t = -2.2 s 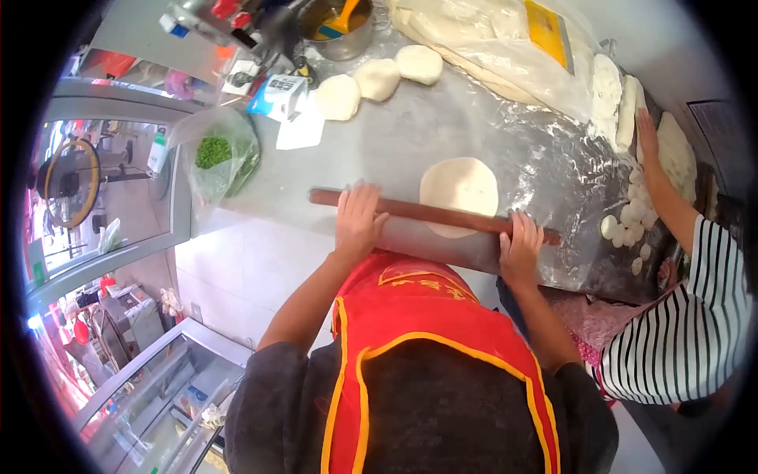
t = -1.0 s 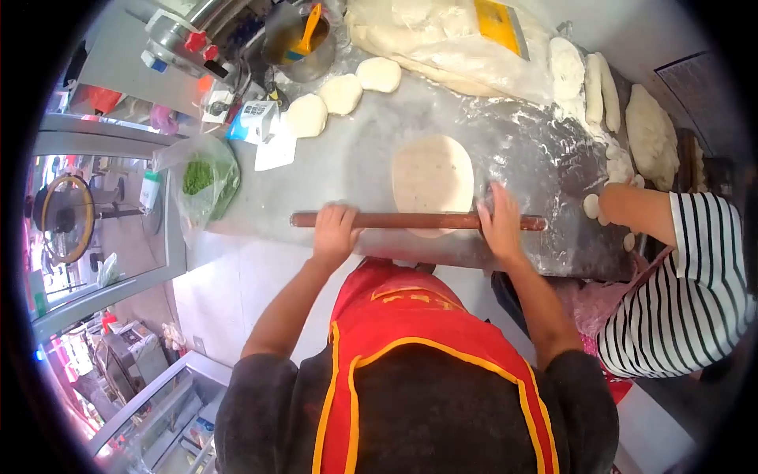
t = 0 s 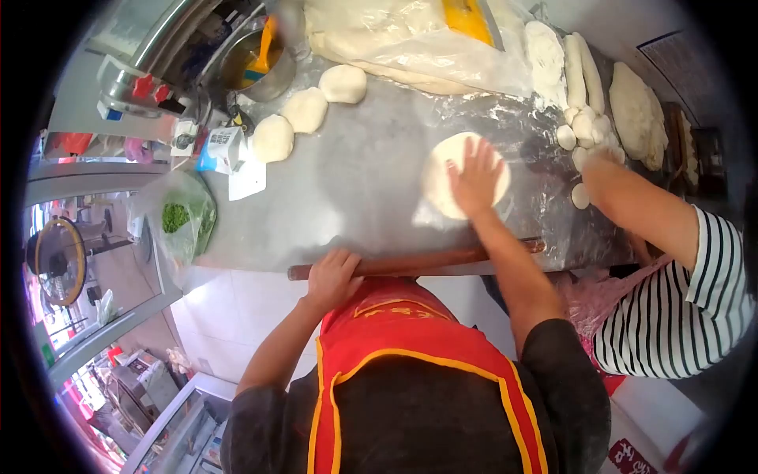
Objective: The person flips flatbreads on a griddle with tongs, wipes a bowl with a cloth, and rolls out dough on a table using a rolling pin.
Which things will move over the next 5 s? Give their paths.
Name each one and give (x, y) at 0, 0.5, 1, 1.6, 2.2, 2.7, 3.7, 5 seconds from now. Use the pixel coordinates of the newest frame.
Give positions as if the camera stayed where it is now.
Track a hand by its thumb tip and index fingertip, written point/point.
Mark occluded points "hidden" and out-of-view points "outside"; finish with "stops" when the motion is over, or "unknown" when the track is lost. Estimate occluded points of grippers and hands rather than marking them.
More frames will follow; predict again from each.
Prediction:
long wooden rolling pin: (417, 261) (374, 228) (345, 163) (378, 241) (354, 248) (348, 249) (386, 268) (468, 213)
flat round dough with scallion flecks: (467, 175) (404, 182) stops
left hand: (358, 278)/(357, 261) (317, 261)/(308, 242) (285, 159)/(261, 135) (325, 259)/(301, 237) (312, 313)/(303, 311) (311, 310)/(299, 311) (345, 313)/(334, 314) (509, 187)/(515, 152)
right hand: (448, 164)/(469, 139) (443, 214)/(447, 188) (399, 109)/(399, 80) (443, 210)/(447, 182) (384, 207)/(374, 177) (380, 211)/(371, 177) (424, 232)/(419, 205) (473, 318)/(481, 314)

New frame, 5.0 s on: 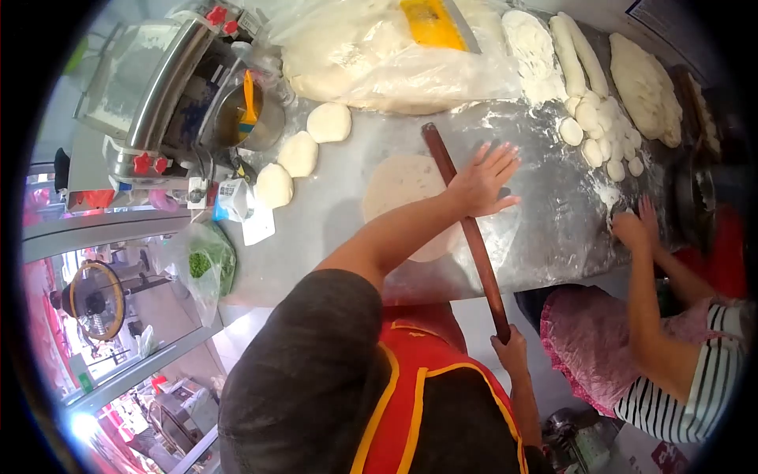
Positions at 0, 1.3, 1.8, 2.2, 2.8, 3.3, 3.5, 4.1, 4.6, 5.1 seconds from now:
long wooden rolling pin: (473, 233) (456, 246) (421, 250) (363, 192) (381, 240) (402, 269) (443, 251) (463, 239) (435, 244) (390, 250)
left hand: (509, 202)/(510, 162) (489, 210)/(496, 179) (357, 247)/(357, 222) (300, 197)/(277, 179) (324, 246)/(302, 226) (355, 272)/(352, 249) (434, 241)/(436, 206) (479, 207)/(480, 171) (442, 208)/(443, 174) (359, 237)/(360, 207)
right hand: (491, 339)/(500, 334) (461, 341)/(473, 336) (491, 271)/(494, 254) (424, 137)/(424, 107) (444, 181)/(445, 155) (489, 292)/(494, 278) (488, 330)/(496, 322) (492, 338)/(499, 331) (460, 346)/(471, 340) (439, 338)/(448, 336)

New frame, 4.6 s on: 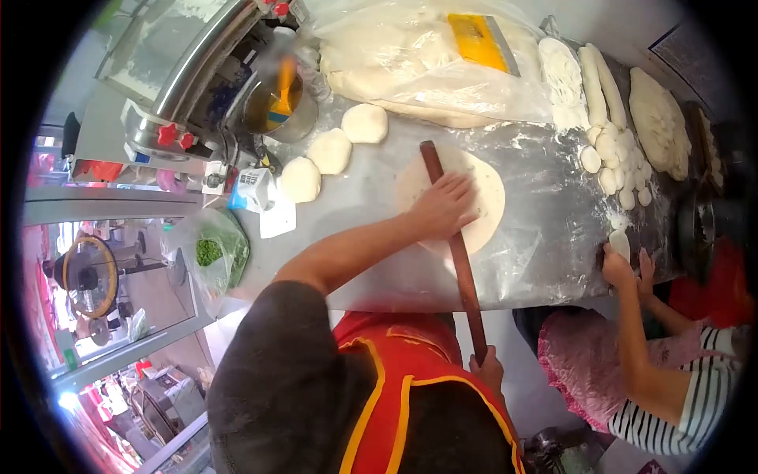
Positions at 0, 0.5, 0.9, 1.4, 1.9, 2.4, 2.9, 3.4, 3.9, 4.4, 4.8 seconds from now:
long wooden rolling pin: (459, 255) (409, 258) (398, 259) (390, 228) (417, 273) (489, 239) (458, 244) (413, 255) (326, 241) (262, 235) (265, 223)
flat round dough with scallion flecks: (450, 201) (450, 201) (450, 201) (450, 201) (450, 201) (450, 201) (450, 201) (450, 201) (450, 201) (449, 192) (420, 200)
left hand: (471, 221)/(476, 188) (387, 241)/(393, 211) (332, 288)/(325, 271) (330, 281)/(327, 260) (348, 304)/(346, 287) (507, 212)/(515, 182) (458, 215)/(460, 184) (397, 247)/(402, 218) (295, 298)/(285, 294) (277, 305)/(270, 309) (306, 267)/(293, 253)
right hand: (472, 357)/(482, 351) (452, 347)/(460, 346) (465, 250)/(472, 219) (434, 186)/(433, 154) (477, 255)/(478, 229) (501, 332)/(510, 325) (477, 342)/(486, 334) (458, 337)/(467, 335) (487, 233)/(505, 203) (489, 198)/(494, 197) (424, 207)/(423, 201)

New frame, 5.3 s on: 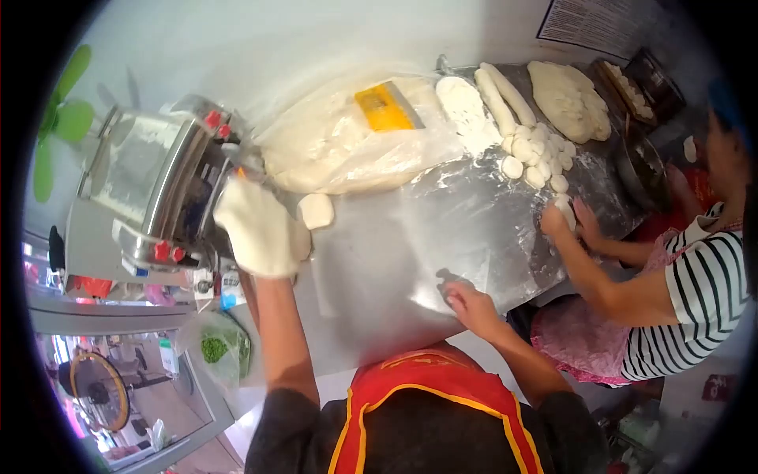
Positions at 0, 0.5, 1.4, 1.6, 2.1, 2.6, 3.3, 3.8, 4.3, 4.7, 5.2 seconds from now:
long wooden rolling pin: (251, 299) (251, 299) (251, 299) (251, 299) (251, 299) (251, 299) (251, 299) (251, 299) (258, 319) (283, 329) (390, 321)
flat round dough with scallion flecks: (259, 225) (329, 134) stops
round piece of dough: (315, 211) (315, 211) (317, 211) (322, 210) (420, 222) (417, 243) (414, 246) (437, 261) (422, 257) (409, 269) (411, 271)
left hand: (280, 188)/(260, 168) (377, 247)/(359, 225) (311, 212)/(295, 206) (317, 208)/(310, 205) (410, 224)/(397, 208) (422, 245)/(411, 222) (402, 254)/(389, 241) (356, 303)/(342, 287) (283, 361)/(271, 360) (309, 385)/(297, 382) (376, 331)/(368, 320)
right hand: (450, 299)/(446, 287) (472, 156)/(481, 141) (429, 257)/(431, 232) (438, 269)/(444, 246) (461, 255)/(466, 234) (446, 229)/(439, 228) (423, 234)/(424, 213) (418, 268)/(415, 244) (397, 264)/(404, 238) (388, 284)/(391, 255) (467, 284)/(457, 263)

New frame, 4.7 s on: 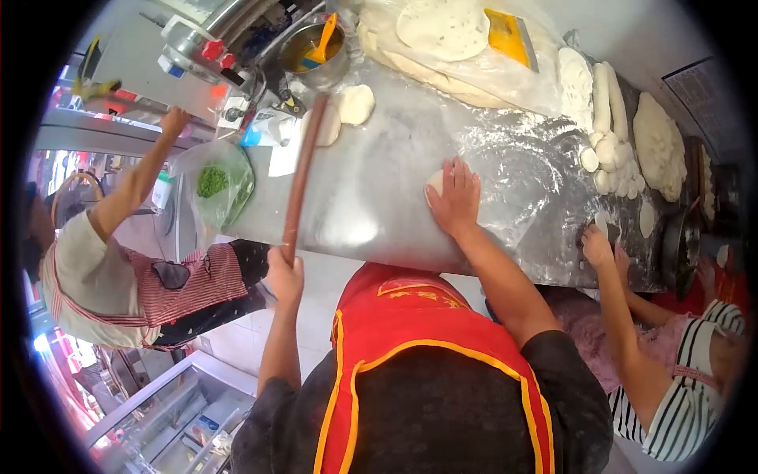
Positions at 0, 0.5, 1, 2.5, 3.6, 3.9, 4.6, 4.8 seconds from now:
long wooden rolling pin: (300, 184) (423, 223) (447, 169) (434, 170) (427, 194) (428, 192) (432, 190) (438, 190)
round piece of dough: (354, 104) (354, 104) (354, 104) (354, 104) (403, 100) stops
round piece of dough: (324, 124) (324, 124) (324, 124) (324, 124) (324, 124) (323, 127) (363, 83) (362, 82)
left hand: (295, 257)/(284, 248) (397, 230)/(396, 214) (403, 137)/(392, 109) (394, 152)/(381, 125) (395, 92)/(383, 71) (316, 112)/(304, 103) (371, 97)/(356, 76) (384, 194)/(378, 164)
right hand: (431, 190)/(450, 163) (506, 233)/(509, 207) (525, 162)/(539, 143) (506, 164)/(518, 143) (499, 204)/(509, 182) (499, 203)/(509, 182) (500, 201)/(512, 180) (496, 207)/(509, 185)

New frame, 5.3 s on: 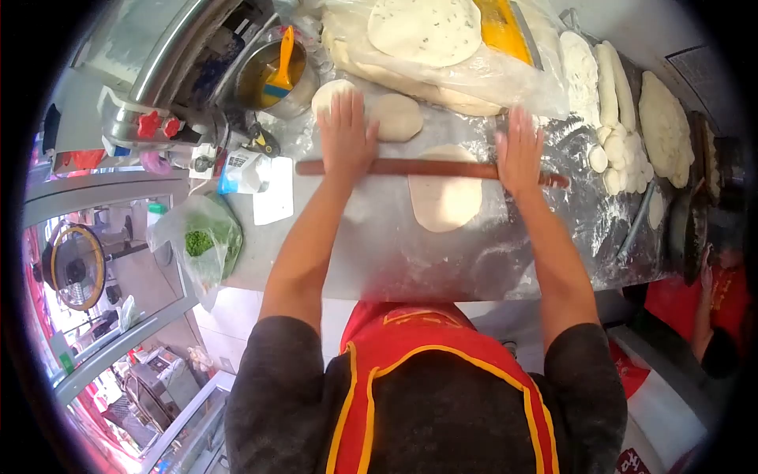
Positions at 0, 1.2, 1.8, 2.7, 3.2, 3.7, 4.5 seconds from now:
long wooden rolling pin: (434, 168) (444, 230) (449, 225) (445, 244) (435, 269) (437, 247) (444, 221)
round piece of dough: (445, 188) (445, 188) (445, 188) (445, 188) (403, 244) (455, 241) (455, 241)
left hand: (376, 129)/(358, 100) (394, 221)/(384, 191) (389, 217)/(379, 187) (389, 247)/(382, 216) (379, 283)/(380, 268) (382, 241)/(373, 214) (385, 191)/(370, 163)
right hand: (500, 140)/(515, 114) (520, 228)/(533, 204) (524, 226)/(535, 203) (517, 241)/(531, 216) (388, 212)/(390, 201) (514, 252)/(524, 230) (525, 212)/(539, 188)

